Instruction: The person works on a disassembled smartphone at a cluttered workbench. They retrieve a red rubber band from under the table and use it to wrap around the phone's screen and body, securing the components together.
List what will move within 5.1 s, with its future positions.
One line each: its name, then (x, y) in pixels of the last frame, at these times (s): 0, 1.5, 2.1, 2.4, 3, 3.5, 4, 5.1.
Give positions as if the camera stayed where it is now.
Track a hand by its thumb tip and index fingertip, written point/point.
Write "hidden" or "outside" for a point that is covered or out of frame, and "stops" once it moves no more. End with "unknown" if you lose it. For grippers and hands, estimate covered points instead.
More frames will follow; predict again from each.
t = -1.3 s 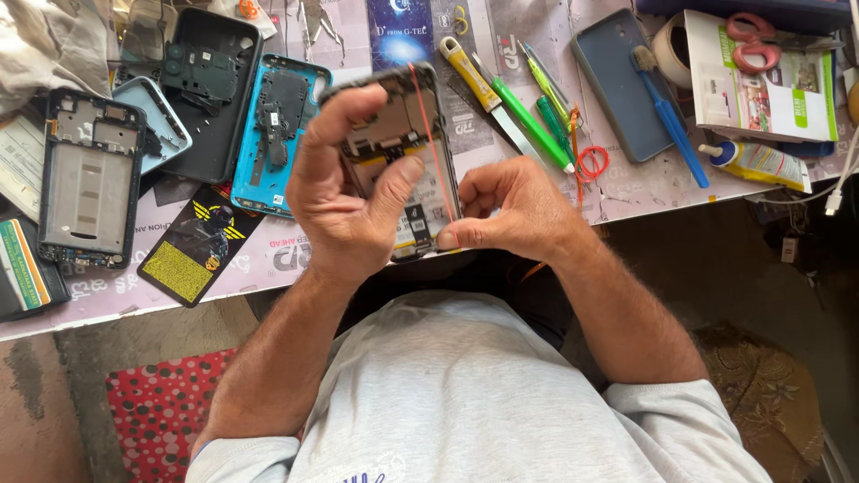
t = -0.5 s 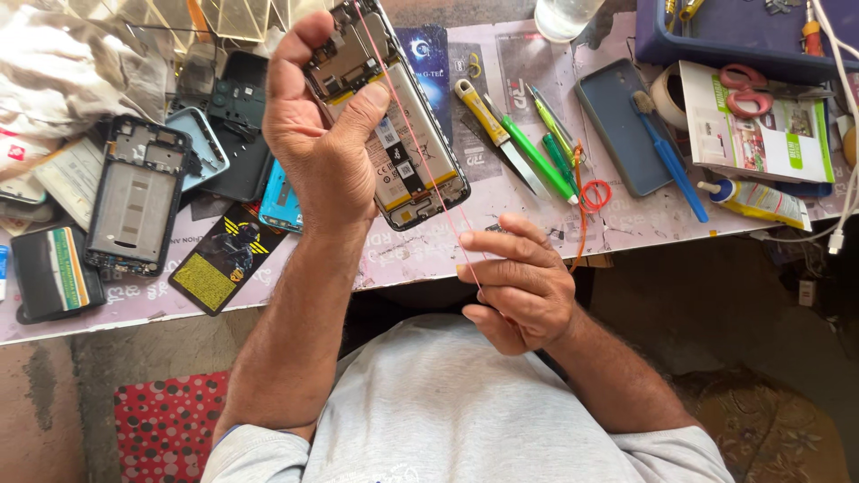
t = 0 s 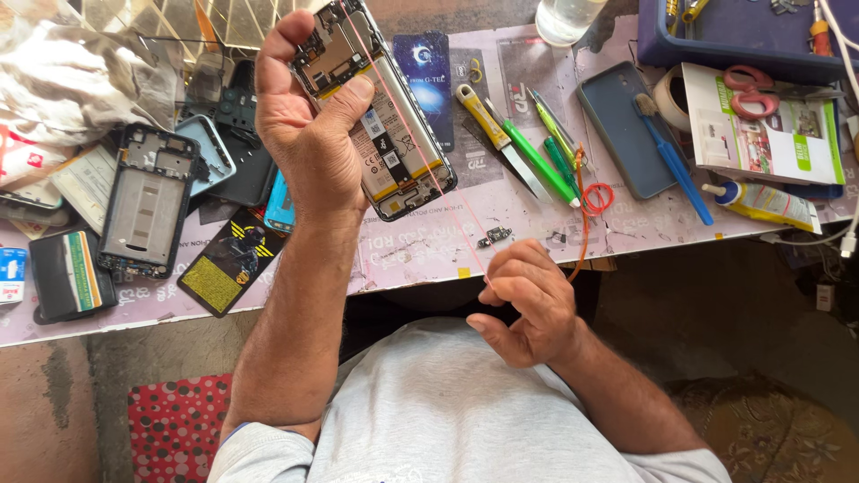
disassembled smartphone: (374, 110) (370, 81) (380, 64) (373, 64) (402, 84) (402, 56) (404, 82) (493, 322)
red rubber band: (419, 150) (426, 152) (435, 141) (432, 141) (451, 160) (457, 137) (453, 150) (521, 300)
left hand: (366, 82)/(312, 29) (359, 56)/outside (366, 36)/outside (358, 38)/outside (389, 78)/outside (380, 42)/outside (393, 92)/outside (471, 352)/(549, 322)
right hand: (463, 321)/(488, 301) (588, 307)/(556, 293) (604, 352)/(545, 280) (583, 323)/(527, 285) (612, 302)/(535, 242) (616, 305)/(549, 255) (636, 298)/(547, 224) (597, 247)/(510, 181)

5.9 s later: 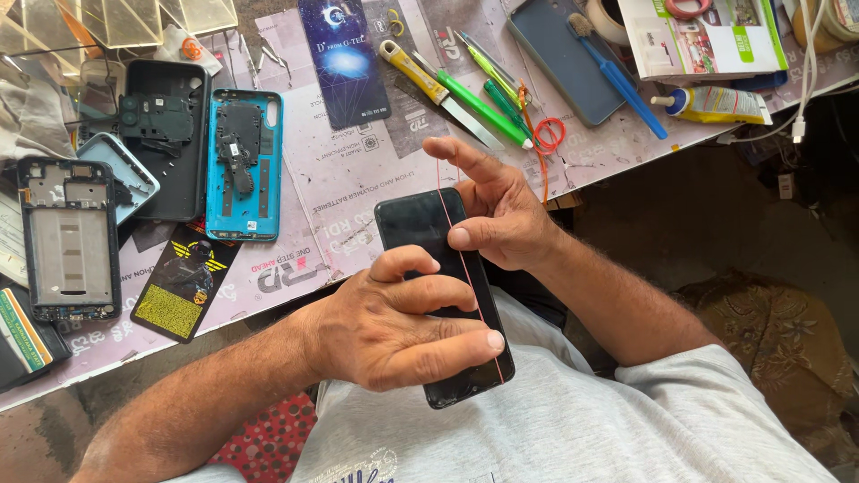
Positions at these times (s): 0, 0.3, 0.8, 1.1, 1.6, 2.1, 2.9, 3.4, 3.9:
disassembled smartphone: (444, 295) (442, 292) (427, 299) (430, 293) (431, 292) (378, 206) (310, 87) (292, 56) (304, 43)
red rubber band: (463, 262) (463, 264) (453, 293) (458, 291) (466, 310) (436, 260) (379, 162) (372, 127) (386, 125)
left hand: (455, 353)/(495, 345) (438, 341)/(475, 332) (429, 251)/(416, 203) (402, 231)/(409, 169) (443, 296)/(460, 275) (433, 203)/(417, 177) (302, 45)/(286, 28) (268, 13)/(273, 9) (271, 6)/outside
right hand: (460, 241)/(429, 148) (458, 241)/(435, 146) (449, 264)/(436, 168) (449, 253)/(436, 150) (433, 231)/(409, 177) (496, 206)/(453, 147) (451, 341)/(468, 313) (473, 319)/(484, 290) (560, 291)/(536, 273)

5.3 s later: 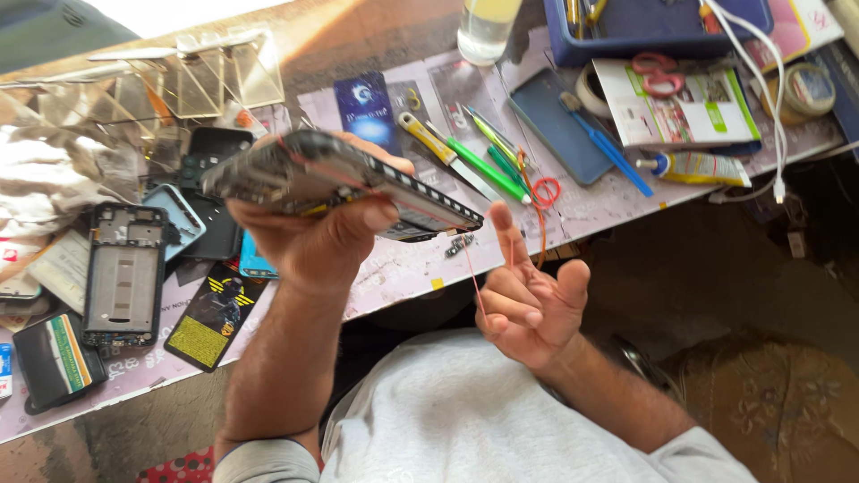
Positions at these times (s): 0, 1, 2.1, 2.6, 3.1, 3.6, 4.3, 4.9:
disassembled smartphone: (356, 185) (451, 353) (443, 354) (423, 319) (403, 270) (401, 270) (400, 276) (385, 258)
red rubber band: (470, 262) (469, 311) (462, 364) (444, 313) (413, 261) (419, 270) (417, 277) (401, 260)
left hand: (385, 205)/(355, 156) (469, 405)/(484, 385) (454, 309)/(458, 266) (417, 246)/(405, 240) (371, 207)/(354, 200) (368, 211)/(349, 202) (365, 220)/(346, 214) (334, 199)/(312, 197)
right hand: (587, 265)/(494, 210) (473, 291)/(450, 207) (461, 319)/(446, 247) (454, 320)/(428, 274) (450, 320)/(430, 255) (479, 330)/(457, 265) (482, 339)/(485, 297) (470, 317)/(512, 272)

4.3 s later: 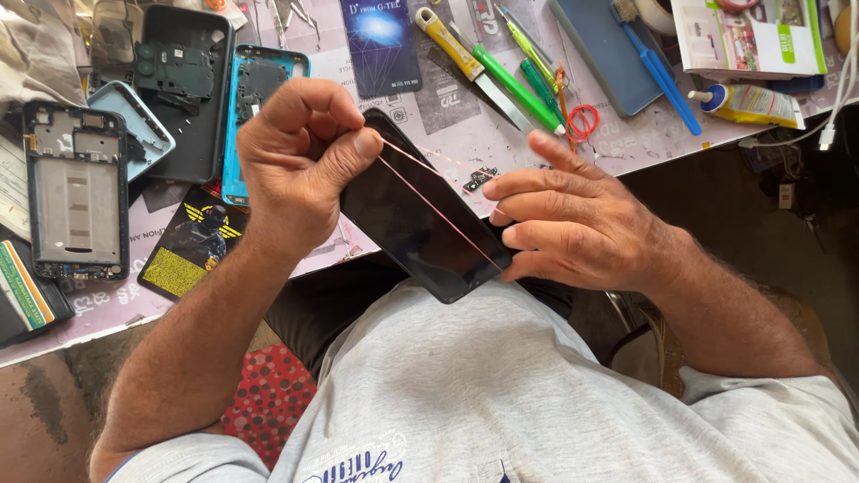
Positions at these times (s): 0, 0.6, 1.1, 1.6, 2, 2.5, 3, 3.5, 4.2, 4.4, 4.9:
disassembled smartphone: (416, 208) (403, 187) (384, 173) (378, 151) (377, 112) (394, 122) (458, 140) (474, 160) (468, 164) (466, 143) (462, 114)
red rubber band: (436, 211) (422, 190) (404, 170) (398, 137) (395, 92) (411, 100) (456, 119) (469, 137) (466, 143) (462, 121) (441, 90)
left hand: (375, 138)/(353, 129) (339, 108)/(311, 103) (311, 92)/(279, 75) (295, 78)/(266, 68) (275, 44)/(243, 36) (296, 64)/(265, 55) (371, 113)/(358, 93) (390, 140)/(368, 127) (382, 146)/(362, 145) (368, 109)/(332, 87) (454, 149)/(463, 103)
right hand: (504, 282)/(516, 237) (497, 258)/(557, 210) (488, 234)/(554, 196) (495, 197)/(554, 193) (515, 145)/(568, 157) (508, 137)/(490, 104) (539, 134)/(528, 115) (555, 139)/(546, 124) (548, 143)/(539, 126) (550, 117)/(542, 98) (472, 25)/(458, 39)

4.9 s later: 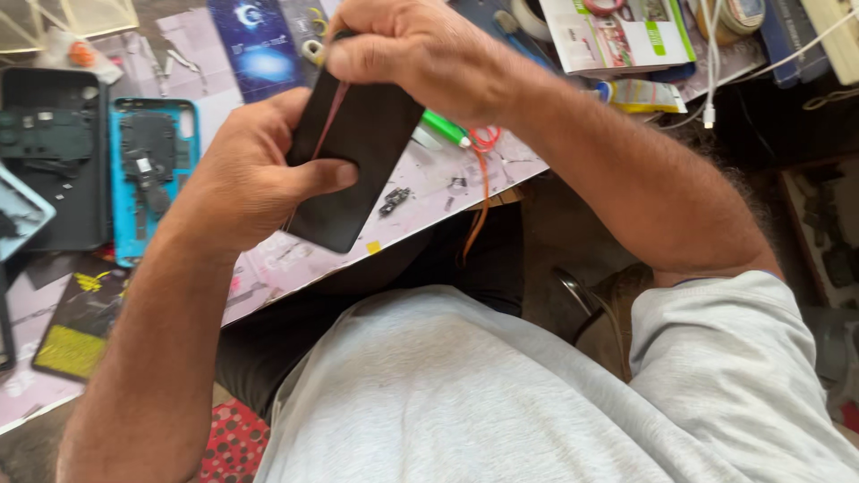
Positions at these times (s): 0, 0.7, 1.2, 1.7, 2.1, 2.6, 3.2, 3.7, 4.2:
disassembled smartphone: (356, 141) (307, 171) (320, 160) (350, 126) (307, 101) (278, 112) (337, 218) (334, 185) (334, 177)
red rubber band: (329, 121) (284, 145) (299, 122) (337, 86) (286, 56) (241, 87) (313, 226) (314, 194) (319, 194)
red rubber band: (485, 137) (484, 132) (483, 134) (372, 142) (336, 155) (400, 162) (385, 201) (383, 188) (382, 177)
left hand: (354, 176)/(358, 130) (314, 181)/(283, 108) (333, 185)/(333, 167) (376, 155)/(371, 146) (330, 130)/(325, 127) (288, 143)/(211, 58) (346, 244)/(365, 232) (305, 169)/(289, 111) (307, 160)/(298, 107)
right hand: (341, 56)/(336, 70) (486, 110)/(484, 108) (495, 119)/(489, 111) (389, 136)/(385, 120) (358, 163)/(362, 169) (399, 157)/(383, 168) (385, 210)/(375, 208) (381, 194)/(374, 186) (381, 185)/(373, 178)

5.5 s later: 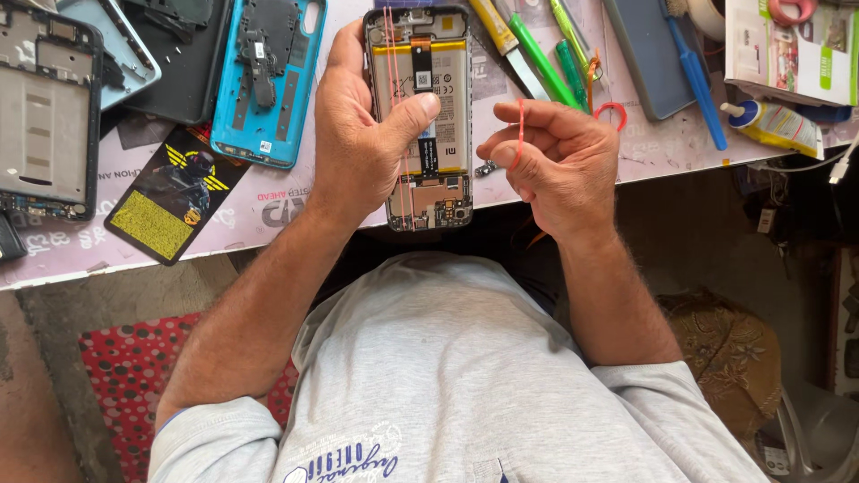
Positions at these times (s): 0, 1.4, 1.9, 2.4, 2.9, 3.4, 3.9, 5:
disassembled smartphone: (421, 118) (443, 178) (437, 192) (439, 199) (439, 196) (398, 87) (372, 15) outside
red rubber band: (399, 107) (426, 137) (409, 231) (410, 239) (415, 236) (404, 157) (369, 82) (366, 20)
red rubber band: (519, 134) (490, 112) (476, 132) (475, 146) (474, 154) (424, 72) (445, 73) (473, 69)
left hand: (431, 101)/(404, 27) (463, 156)/(440, 106) (466, 168)/(471, 104) (463, 179)/(476, 127) (465, 175)/(478, 119) (405, 33)/outside outside outside
right hand: (502, 145)/(504, 111) (472, 135)/(480, 82) (466, 165)/(457, 108) (465, 168)/(458, 116) (457, 183)/(448, 117) (461, 166)/(463, 190) (498, 247)/(541, 246) (557, 270)/(560, 248)

